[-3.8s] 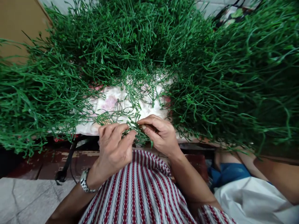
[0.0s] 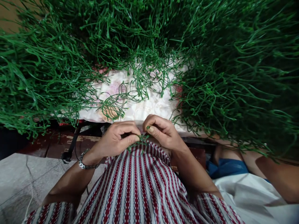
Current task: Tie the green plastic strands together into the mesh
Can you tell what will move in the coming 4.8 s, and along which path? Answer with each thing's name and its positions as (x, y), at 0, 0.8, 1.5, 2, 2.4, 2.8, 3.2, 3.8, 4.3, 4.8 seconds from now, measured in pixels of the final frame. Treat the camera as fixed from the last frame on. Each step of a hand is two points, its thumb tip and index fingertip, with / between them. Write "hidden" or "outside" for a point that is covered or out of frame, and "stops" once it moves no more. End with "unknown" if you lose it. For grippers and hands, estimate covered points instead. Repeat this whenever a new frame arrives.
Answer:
bunch of green plastic strands: (142, 139) (139, 142) (134, 160) (141, 131) (144, 129) (144, 128) (145, 130) (141, 143) (143, 134) (140, 129)
left hand: (139, 137)/(139, 141) (135, 137)/(135, 144) (140, 152)/(134, 160) (146, 120)/(144, 123) (142, 121)/(146, 123) (136, 123)/(138, 125) (137, 128)/(138, 129) (138, 138)/(136, 145) (136, 131)/(132, 136) (134, 124)/(133, 128)
right hand: (147, 131)/(145, 134) (138, 142)/(141, 143) (155, 163)/(159, 163) (142, 127)/(143, 128) (147, 128)/(145, 129) (143, 133)/(142, 126) (142, 131)/(142, 130) (144, 141)/(149, 146) (152, 133)/(152, 135) (133, 134)/(137, 130)

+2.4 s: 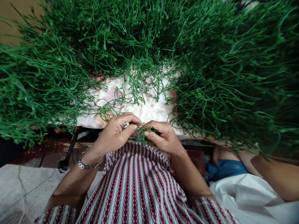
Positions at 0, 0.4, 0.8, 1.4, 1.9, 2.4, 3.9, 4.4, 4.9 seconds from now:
bunch of green plastic strands: (141, 133) (141, 132) (141, 134) (139, 147) (140, 138) (137, 134) (130, 123) (134, 122) (132, 126)
left hand: (138, 126)/(143, 127) (133, 128)/(135, 129) (134, 132)/(135, 133) (136, 142)/(134, 149) (133, 136)/(130, 141) (132, 128)/(130, 133) (129, 115)/(128, 118) (125, 122)/(131, 112) (126, 122)/(125, 125)
right hand: (144, 133)/(142, 134) (140, 137)/(139, 131) (140, 135)/(140, 134) (141, 145)/(146, 150) (148, 137)/(148, 139) (130, 138)/(134, 135) (136, 129)/(132, 125) (135, 125)/(134, 124) (134, 129)/(132, 130)

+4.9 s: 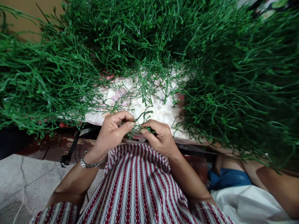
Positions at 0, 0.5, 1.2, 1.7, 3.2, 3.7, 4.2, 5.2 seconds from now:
bunch of green plastic strands: (140, 127) (143, 126) (141, 142) (138, 124) (132, 141) (136, 127) (141, 110) (134, 116)
left hand: (135, 123)/(133, 125) (135, 127)/(136, 129) (139, 144)/(135, 149) (132, 126)/(130, 128) (120, 139)/(133, 139) unknown
right hand: (142, 130)/(140, 130) (140, 131)/(140, 134) (139, 146)/(143, 147) (159, 119)/(158, 126) (196, 139)/(192, 141) unknown

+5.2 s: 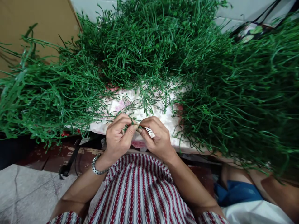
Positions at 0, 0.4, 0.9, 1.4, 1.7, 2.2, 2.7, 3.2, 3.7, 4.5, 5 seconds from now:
bunch of green plastic strands: (136, 126) (138, 129) (133, 129) (131, 129) (137, 139) (134, 138) (132, 155) (138, 143) (136, 158) (132, 142) (133, 144)
left hand: (135, 124)/(135, 125) (136, 129)/(136, 129) (132, 130)/(133, 132) (133, 135)/(132, 134) (132, 135)/(134, 138) (135, 139)/(131, 145) (136, 149)/(127, 156) (132, 144)/(129, 151) (131, 158)/(121, 162) (131, 142)/(129, 147) (134, 138)/(137, 143)
right hand: (140, 129)/(139, 128) (140, 132)/(141, 132) (135, 133)/(135, 133) (136, 136)/(135, 137) (140, 137)/(135, 135) (140, 140)/(140, 143) (135, 151)/(139, 156) (137, 147)/(139, 149) (136, 157)/(140, 163) (134, 147)/(133, 138) (132, 144)/(130, 128)

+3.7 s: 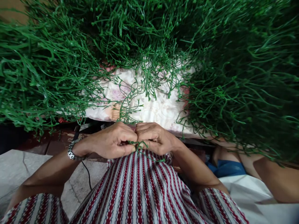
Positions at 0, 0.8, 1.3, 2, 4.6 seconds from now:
bunch of green plastic strands: (139, 146) (134, 129) (135, 132) (133, 131) (124, 129)
left hand: (134, 146)/(123, 151) (134, 129)/(131, 135) (136, 124)/(140, 130) (128, 120)/(128, 128) (51, 161)/(63, 148)
right hand: (139, 146)/(143, 150) (137, 134)/(135, 125) (134, 132)/(131, 113) (142, 141)/(140, 145) (141, 129)/(140, 128)

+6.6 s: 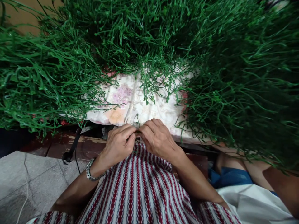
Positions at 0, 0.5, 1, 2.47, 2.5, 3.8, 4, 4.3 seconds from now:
bunch of green plastic strands: (138, 134) (137, 146) (138, 140) (137, 139) (136, 139) (134, 142) (136, 139) (136, 156)
left hand: (133, 132)/(137, 135) (123, 143)/(127, 149) (135, 135)/(136, 142) (137, 134)/(139, 128) (137, 134)/(139, 128) (134, 135)/(130, 143) (132, 136)/(130, 144) (131, 155)/(125, 165)
right hand: (144, 132)/(141, 132) (158, 150)/(154, 155) (141, 139)/(141, 139) (139, 136)/(140, 134) (139, 136)/(140, 135) (138, 135)/(136, 136) (135, 140)/(138, 139) (136, 164)/(142, 162)

